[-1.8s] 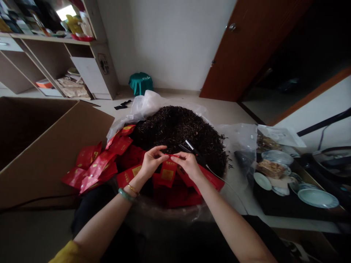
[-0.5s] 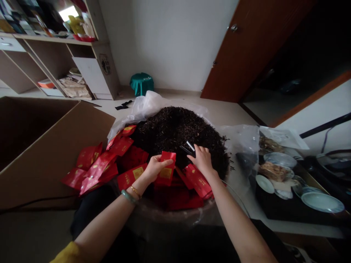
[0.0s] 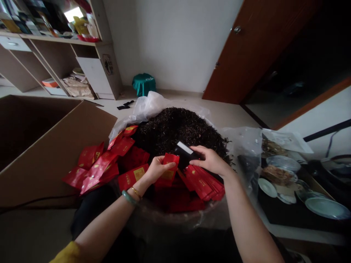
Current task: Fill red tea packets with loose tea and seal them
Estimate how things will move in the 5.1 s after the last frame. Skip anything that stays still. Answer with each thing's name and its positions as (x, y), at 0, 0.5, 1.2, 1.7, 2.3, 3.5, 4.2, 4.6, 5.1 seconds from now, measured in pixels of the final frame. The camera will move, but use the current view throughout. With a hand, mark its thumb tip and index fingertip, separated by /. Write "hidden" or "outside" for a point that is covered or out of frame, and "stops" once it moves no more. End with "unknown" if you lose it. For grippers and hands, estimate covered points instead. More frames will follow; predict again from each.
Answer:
black handheld heat sealer: (191, 154) (182, 161) (185, 161) (184, 160) (185, 159) (193, 151) (191, 153) stops
red tea packet with gold label: (169, 169) (169, 175) (171, 172) (171, 173) (171, 172) (165, 166) (172, 169) (114, 137) (99, 153)
red tea packet with gold label: hidden hidden hidden hidden hidden hidden hidden (182, 171) (176, 161)
left hand: (177, 163)/(176, 162) (179, 168)/(177, 167) (179, 169)/(178, 165) (180, 169)/(176, 167) (179, 166)/(177, 160) (168, 154)/(167, 157) (166, 151)/(163, 163) (112, 139)/(124, 137) (174, 161)/(175, 161)
right hand: (189, 161)/(186, 147) (181, 166)/(177, 159) (183, 167)/(180, 158) (183, 164)/(179, 158) (183, 163)/(180, 157) (191, 152)/(191, 144) (182, 150)/(176, 153) (187, 175)/(182, 176) (184, 156)/(180, 147)

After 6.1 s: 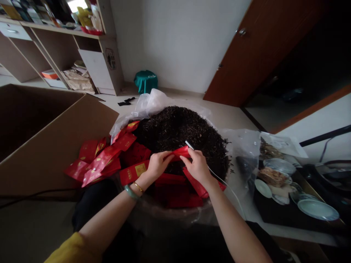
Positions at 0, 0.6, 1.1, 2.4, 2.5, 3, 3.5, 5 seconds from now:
red tea packet with gold label: (177, 154) (175, 158) (172, 159) (165, 151) (164, 149) (163, 147) (163, 149) (168, 150)
handful of dark loose tea: hidden hidden hidden hidden hidden (169, 159) (175, 145) hidden
left hand: (174, 156)/(175, 153) (176, 162)/(177, 152) (176, 163)/(178, 152) (166, 154)/(166, 146) (165, 153)/(164, 144) (163, 152)/(162, 142) (163, 154)/(163, 144) (168, 158)/(166, 144)
right hand: (182, 155)/(184, 158) (174, 158)/(170, 158) (173, 160)/(167, 157) (176, 152)/(177, 150) (167, 166)/(170, 149) (168, 165)/(167, 153) (174, 150)/(171, 141) (172, 150)/(170, 152)

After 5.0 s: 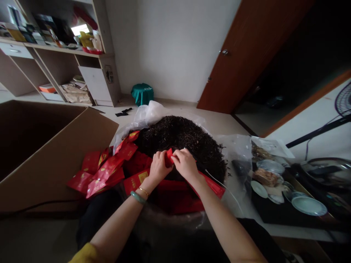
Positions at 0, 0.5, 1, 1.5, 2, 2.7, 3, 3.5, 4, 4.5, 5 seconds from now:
red tea packet with gold label: (169, 157) (170, 155) (173, 158) (174, 160) (172, 159) (172, 162) (172, 163) (171, 166) (172, 164) (173, 172) (171, 171)
left hand: (169, 164)/(167, 152) (169, 167)/(171, 153) (178, 164)/(178, 159) (181, 170)/(177, 162) (179, 166)/(176, 159) (181, 167)/(176, 161) (173, 155)/(175, 155) (172, 157)/(172, 158) (178, 162)/(177, 158) (174, 159)/(173, 166) (178, 163)/(176, 163)
right hand: (173, 156)/(172, 159) (173, 155)/(172, 152) (176, 156)/(176, 154) (172, 154)/(174, 160) (172, 157)/(172, 153) (173, 163)/(176, 166) (175, 156)/(173, 153) (175, 157)/(175, 157) (177, 156)/(178, 157) (177, 159)/(177, 159) (175, 159)/(175, 160)

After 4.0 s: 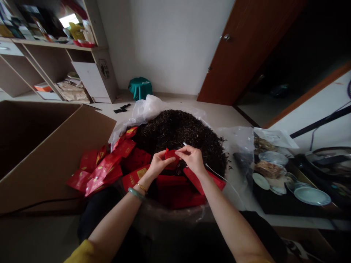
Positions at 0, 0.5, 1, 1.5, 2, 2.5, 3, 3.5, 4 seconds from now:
black handheld heat sealer: (189, 148) (189, 148) (189, 148) (189, 148) (192, 147) (181, 154) stops
red tea packet with gold label: (171, 160) (171, 168) (170, 167) (170, 162) (170, 162) (170, 165) stops
left hand: (177, 158)/(175, 154) (172, 154)/(172, 162) (176, 159)/(175, 158) (177, 161)/(176, 156) (177, 161)/(176, 156) (178, 164)/(177, 160) stops
right hand: (175, 152)/(176, 153) (175, 155)/(175, 155) (173, 155)/(174, 155) (182, 148)/(180, 146) (190, 150)/(191, 143) (181, 160)/(178, 153) stops

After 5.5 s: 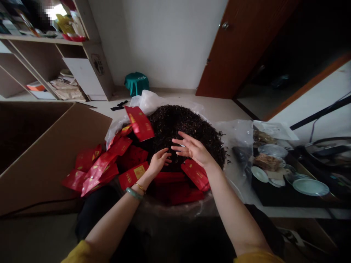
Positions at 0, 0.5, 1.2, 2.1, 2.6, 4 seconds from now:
red tea packet with gold label: (140, 123) (132, 141) stops
red tea packet with gold label: hidden (186, 168) (177, 162) (171, 155) (173, 151) (173, 157)
left hand: (169, 152)/(168, 148) (169, 155)/(169, 150) (171, 151)/(175, 155) (170, 153)/(169, 150) (172, 157)/(168, 144) (172, 162)/(174, 148)
right hand: (183, 140)/(176, 134) (189, 172)/(184, 161) (177, 159)/(173, 163) (177, 147)/(178, 150) (176, 148)/(176, 152) (173, 152)/(169, 156)

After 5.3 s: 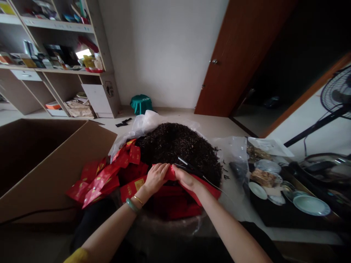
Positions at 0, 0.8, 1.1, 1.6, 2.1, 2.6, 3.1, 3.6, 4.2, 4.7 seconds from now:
red tea packet with gold label: (171, 172) (168, 172) (168, 173) (164, 167) (163, 166) (163, 166) (164, 165) (165, 169) stops
handful of dark loose tea: hidden hidden hidden hidden hidden (170, 177) (176, 166) (175, 165) (173, 167) (171, 165)
left hand: (166, 177)/(170, 165) (164, 177)/(166, 163) (165, 179)/(170, 166) (163, 172)/(164, 161) (163, 171)/(162, 160) (163, 171)/(163, 160) (163, 171)/(162, 160) (165, 174)/(165, 163) stops

